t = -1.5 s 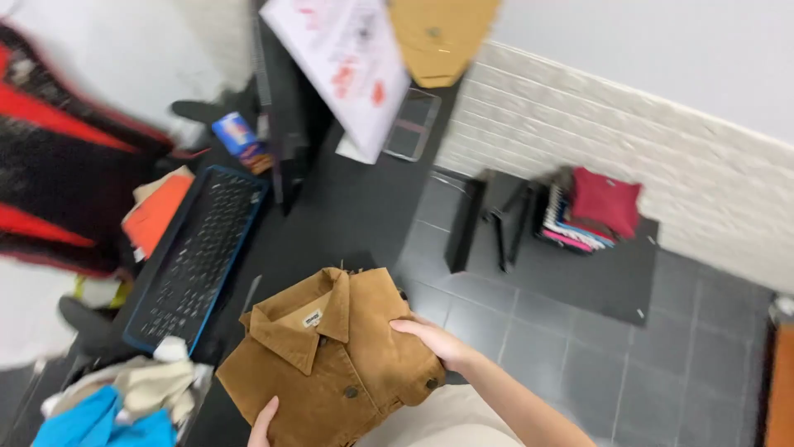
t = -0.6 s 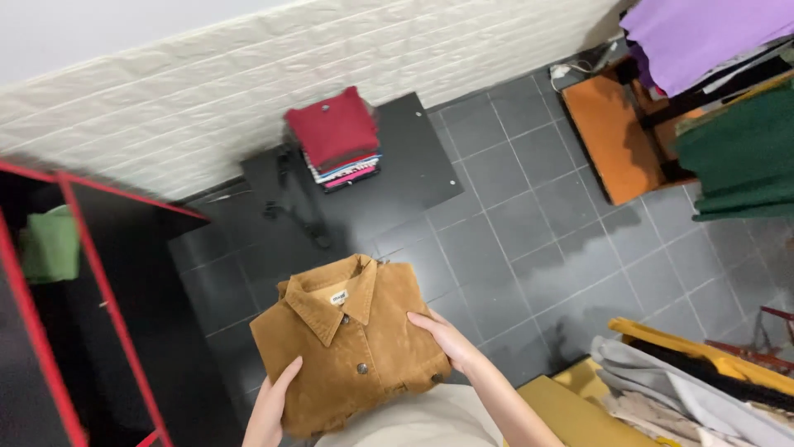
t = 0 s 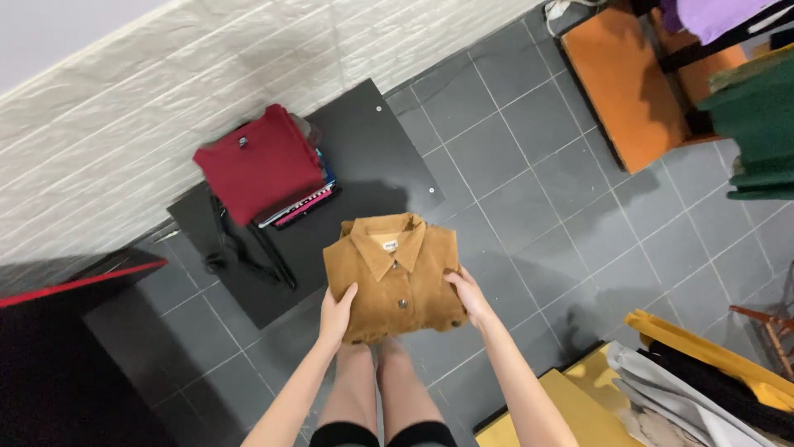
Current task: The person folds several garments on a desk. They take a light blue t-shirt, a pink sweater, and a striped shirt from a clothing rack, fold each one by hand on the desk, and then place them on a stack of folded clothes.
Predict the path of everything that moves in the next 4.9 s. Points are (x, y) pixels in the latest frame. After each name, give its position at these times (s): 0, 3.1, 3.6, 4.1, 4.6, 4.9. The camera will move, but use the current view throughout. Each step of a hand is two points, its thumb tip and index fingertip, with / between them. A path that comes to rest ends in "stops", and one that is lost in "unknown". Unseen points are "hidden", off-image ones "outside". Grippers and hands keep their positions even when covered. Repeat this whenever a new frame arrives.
left hand: (362, 279)/(342, 275) outside outside outside outside outside

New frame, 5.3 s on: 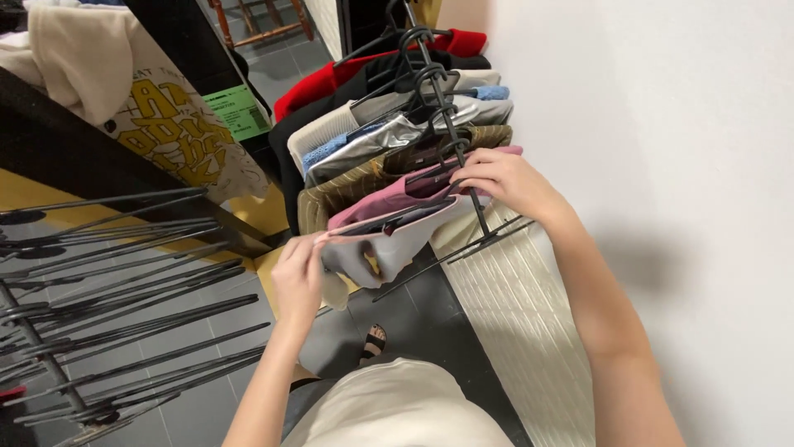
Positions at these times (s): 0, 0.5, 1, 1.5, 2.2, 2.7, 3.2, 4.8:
light blue sweatshirt with cream sleeves and pink trim: (387, 246) (353, 289) (337, 343) (315, 377) outside outside outside outside
black plastic hanger: (424, 206) (438, 174) (431, 197) (412, 213) hidden hidden hidden hidden
left hand: (323, 240)/(330, 240) (335, 298)/(345, 298) (329, 344)/(337, 348) (290, 431)/(289, 436) outside outside outside unknown
right hand: (464, 181)/(455, 180) (493, 146)/(483, 146) (466, 169)/(454, 170) (311, 395)/(292, 368) outside outside outside unknown

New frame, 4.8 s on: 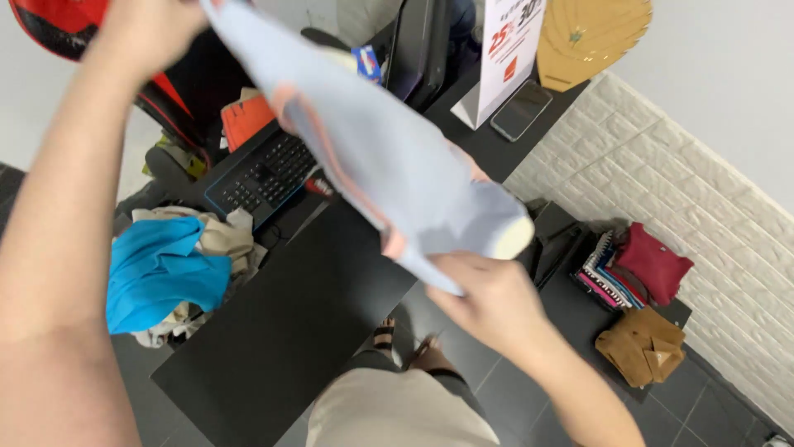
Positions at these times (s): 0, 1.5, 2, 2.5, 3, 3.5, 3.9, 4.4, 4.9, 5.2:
light blue sweatshirt with cream sleeves and pink trim: (378, 155) (365, 209) (388, 177) (385, 168) (360, 240) (356, 252) (356, 261) (356, 266) stops
right hand: (431, 282)/(435, 279) (396, 171)/(409, 148) (400, 166)/(403, 163) (419, 158)/(410, 140) (380, 195)/(366, 172) (456, 219)/(460, 193) (469, 221)/(479, 217) (469, 217)/(474, 221) (478, 245)/(477, 245) (476, 242)/(473, 243)

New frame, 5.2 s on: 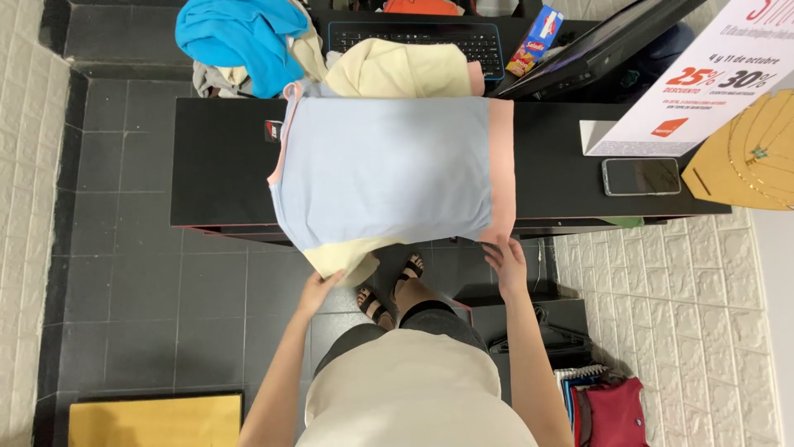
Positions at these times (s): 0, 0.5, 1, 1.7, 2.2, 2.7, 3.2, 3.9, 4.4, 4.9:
light blue sweatshirt with cream sleeves and pink trim: (390, 171) (391, 177) (393, 148) (380, 140) (376, 130) (393, 124) (405, 133) (397, 133) (399, 131) (393, 133)
left hand: (346, 269)/(337, 265) (309, 265)/(312, 270) (295, 142)/(299, 146) (309, 219)/(283, 220) (330, 178)/(339, 192) (343, 120)/(364, 117) (364, 147)/(370, 145) (325, 165)/(332, 168) (315, 174)/(318, 189) (285, 189)/(287, 205)
right hand: (499, 235)/(495, 236) (524, 227)/(525, 220) (517, 164)/(514, 161) (378, 232)/(376, 215) (358, 227)/(351, 189) (486, 184)/(479, 173) (568, 157)/(562, 158) (590, 135)/(608, 116) (592, 134)/(617, 117) (427, 168)/(433, 150)

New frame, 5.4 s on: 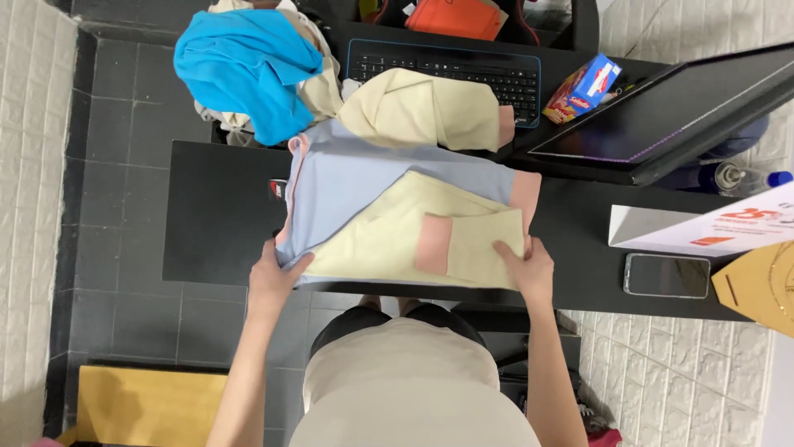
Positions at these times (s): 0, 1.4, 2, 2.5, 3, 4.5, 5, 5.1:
light blue sweatshirt with cream sleeves and pink trim: (403, 217) (401, 213) (401, 215) (401, 222) (401, 228) (417, 244) (412, 240) (402, 236)
left hand: (313, 256)/(276, 246) (347, 112)/(340, 108) (318, 181)/(309, 187) (377, 178)/(360, 158) (371, 173)/(379, 180) (354, 186)/(349, 189) (369, 181)/(359, 171) (404, 198)/(400, 180)
right hand: (495, 246)/(520, 249) (471, 134)/(477, 127) (505, 232)/(499, 221) (444, 203)/(446, 197) (410, 163)/(396, 133) (624, 271)/(627, 263) (639, 263)/(654, 258) (636, 256)/(651, 253)

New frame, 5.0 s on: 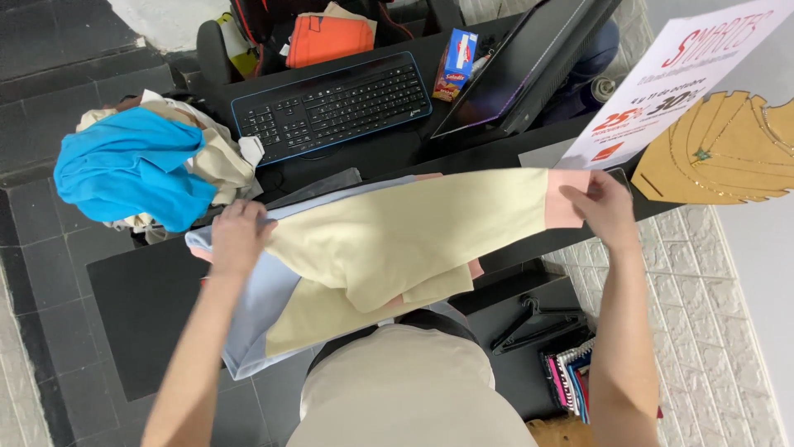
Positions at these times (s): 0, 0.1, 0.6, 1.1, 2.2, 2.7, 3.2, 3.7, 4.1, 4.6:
light blue sweatshirt with cream sleeves and pink trim: (347, 263) (342, 262) (341, 263) (334, 262) (305, 266) (275, 279) (281, 284) (247, 234) (283, 264) (290, 268)
left hand: (289, 225)/(276, 219) (326, 227)/(315, 213) (406, 217)/(417, 212) (376, 230)/(359, 204) (333, 245)/(331, 218) (237, 276)/(248, 279) (234, 301)/(211, 295) (204, 291)/(238, 261) (190, 282)/(249, 272) (260, 286)/(230, 298)
right hand: (553, 198)/(565, 188) (550, 193)/(562, 184) (409, 217)/(415, 202) (435, 226)/(468, 213) (341, 246)/(361, 190) (266, 336)/(255, 286) (296, 270)/(312, 250) (263, 288)/(214, 249) (299, 312)/(265, 317) (330, 254)/(358, 230)

